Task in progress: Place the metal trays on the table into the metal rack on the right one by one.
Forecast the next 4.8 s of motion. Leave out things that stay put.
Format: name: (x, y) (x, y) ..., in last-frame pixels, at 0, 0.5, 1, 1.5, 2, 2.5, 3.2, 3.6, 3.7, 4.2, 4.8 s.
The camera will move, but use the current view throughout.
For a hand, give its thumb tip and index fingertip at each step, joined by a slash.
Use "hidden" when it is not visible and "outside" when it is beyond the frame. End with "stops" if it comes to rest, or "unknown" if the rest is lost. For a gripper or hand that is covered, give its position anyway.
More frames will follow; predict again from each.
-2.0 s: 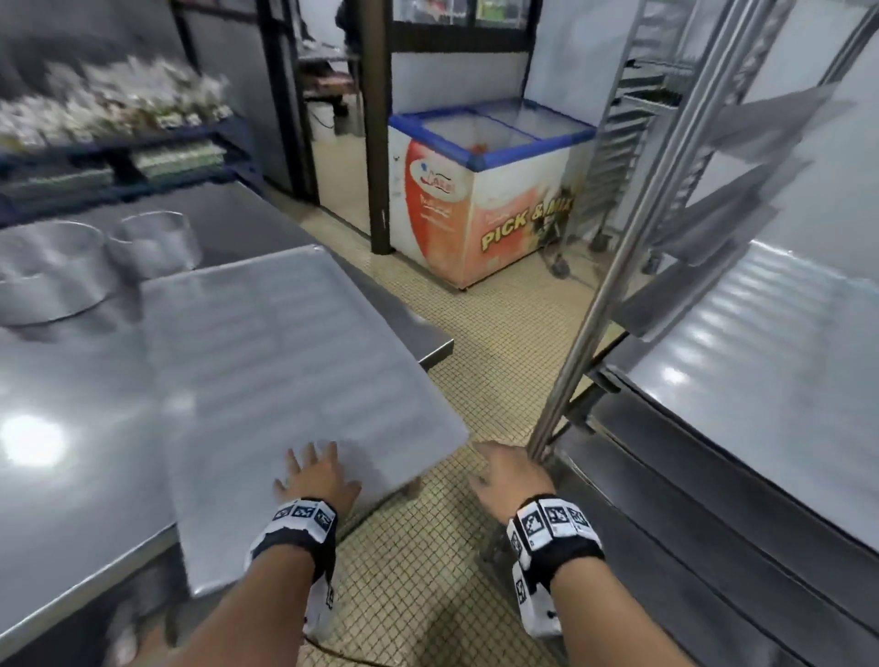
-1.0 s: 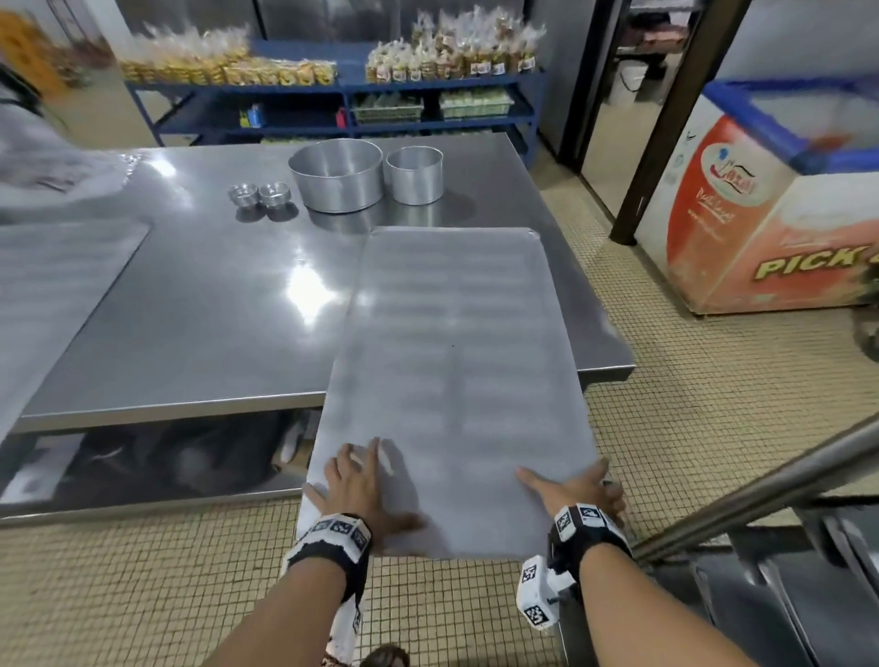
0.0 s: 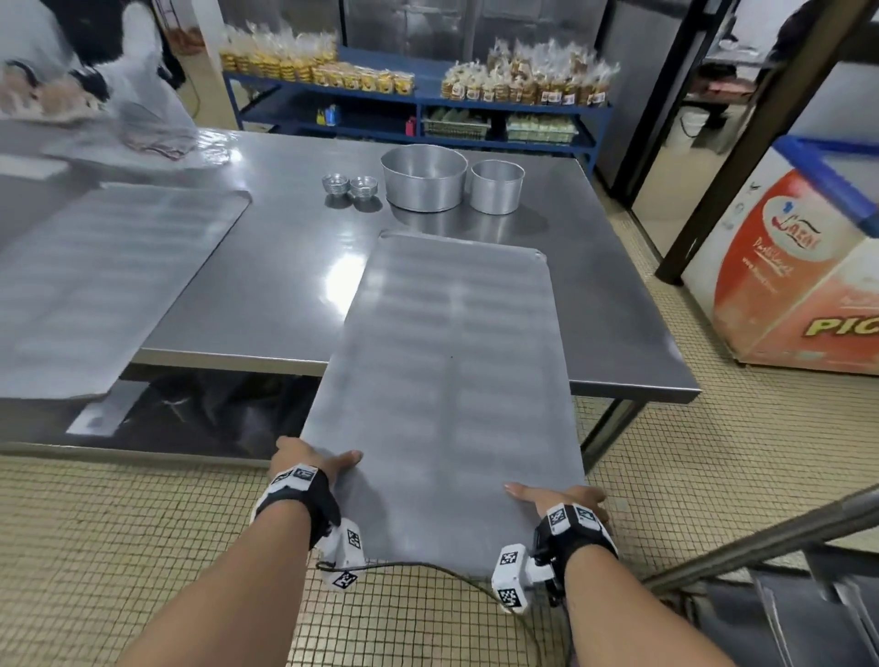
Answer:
flat metal baking tray: (450, 378) (287, 395) (127, 407) (46, 374) (44, 310) (50, 287) (27, 274) (33, 290) (17, 298) outside outside
left hand: (365, 454)/(301, 455) (184, 486)/(125, 501) (8, 512)/outside outside outside outside outside outside outside outside outside

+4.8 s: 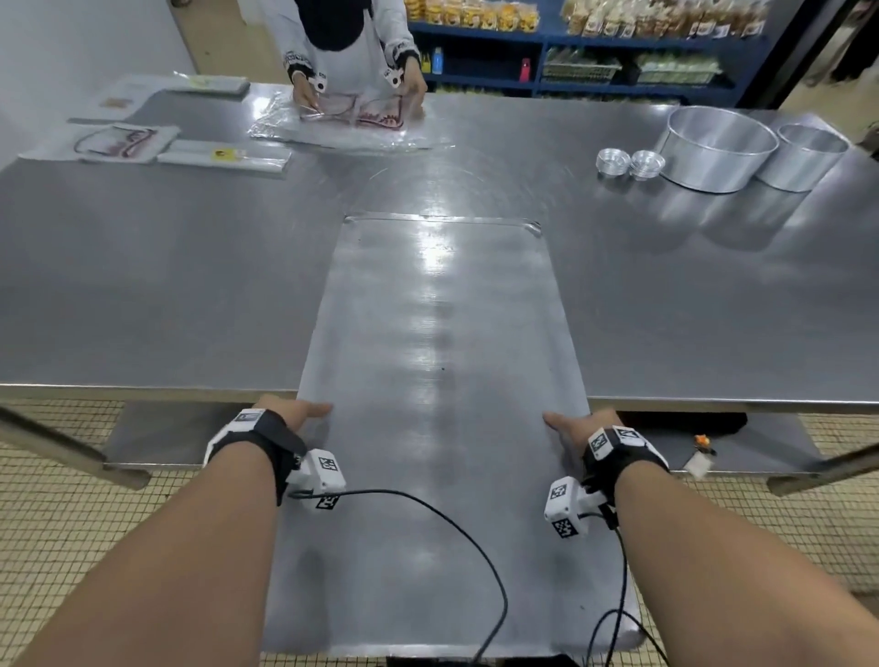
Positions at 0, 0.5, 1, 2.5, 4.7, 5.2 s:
flat metal baking tray: (442, 399) (447, 408) (524, 427) outside hidden hidden
left hand: (336, 412)/(312, 422) (359, 403)/(329, 411) (409, 397)/(383, 396) outside outside unknown
right hand: (538, 420)/(567, 435) (541, 411)/(572, 434) (639, 452)/(680, 477) unknown

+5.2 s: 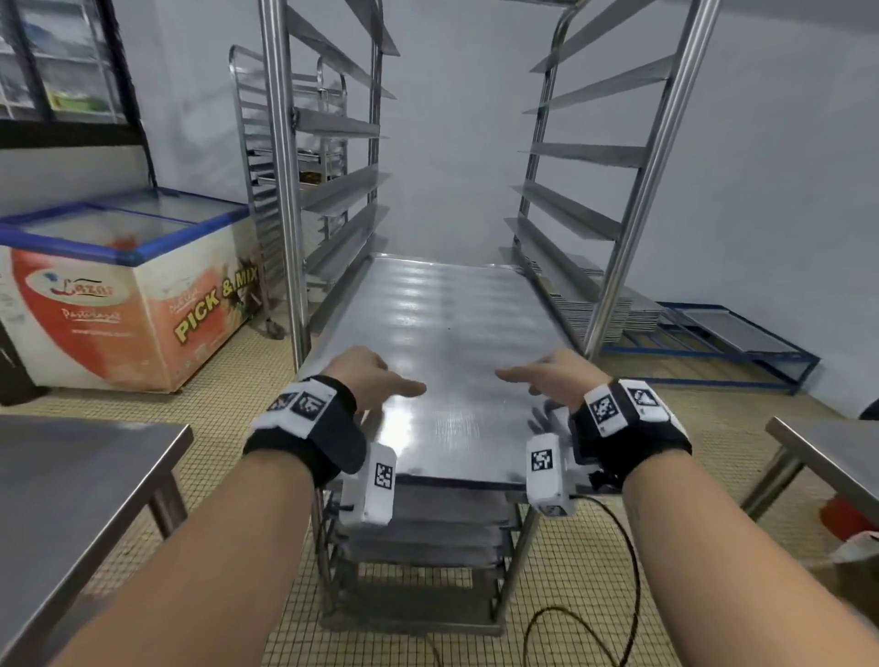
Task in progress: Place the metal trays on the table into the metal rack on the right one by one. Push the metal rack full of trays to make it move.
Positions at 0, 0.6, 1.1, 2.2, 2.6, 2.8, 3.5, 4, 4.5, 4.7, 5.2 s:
flat metal baking tray: (450, 344) (450, 338) (454, 301) (453, 268) (451, 265) (451, 265) (452, 260) (449, 248) (451, 233) (454, 229) (450, 218)
tall wheeled metal tray rack: (450, 296) (450, 296) (450, 296) (450, 296) (450, 296) (450, 296) (447, 276) (445, 267) (441, 254) (445, 250) (443, 238)
left hand: (426, 383)/(390, 383) (401, 471)/(425, 412) (404, 407)/(427, 370) (411, 342)/(425, 320) (428, 320)/(418, 298) (369, 259)/(352, 238) (303, 226)/(290, 230) (318, 217)/(305, 221) (341, 208)/(330, 210) (352, 205)/(340, 208) (364, 196)/(353, 198)
right hand: (492, 369)/(520, 380) (496, 480)/(478, 416) (488, 413)/(475, 364) (479, 349)/(468, 327) (465, 334)/(473, 321) (520, 285)/(533, 288) (607, 269)/(627, 270) (589, 255)/(600, 257) (569, 235)/(578, 236) (566, 231)/(575, 232) (547, 221)/(557, 220)

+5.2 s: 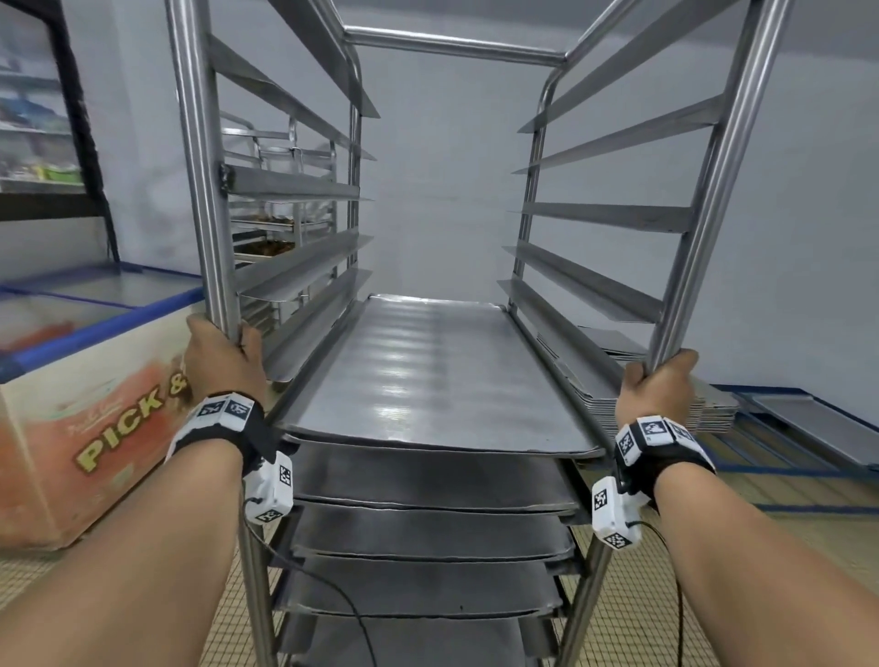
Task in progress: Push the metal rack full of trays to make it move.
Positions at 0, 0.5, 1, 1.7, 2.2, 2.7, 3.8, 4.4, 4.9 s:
flat metal baking tray: (437, 363) (435, 317) (440, 295) (451, 273) (450, 262) (451, 255) (456, 247) stops
tall wheeled metal tray rack: (439, 351) (438, 311) (441, 293) (450, 269) (450, 257) (451, 251) (457, 244) stops
left hand: (239, 327)/(219, 330) (297, 292)/(281, 295) (331, 274)/(319, 276) (362, 260)/(351, 263) (377, 252)/(366, 253) (383, 248)/(375, 249) (400, 240)/(394, 242) stops
right hand: (651, 366)/(671, 363) (592, 322)/(619, 320) (566, 299)/(579, 299) (543, 281)/(552, 280) (534, 269)/(539, 270) (526, 264)/(533, 264) (516, 252)/(521, 252) stops

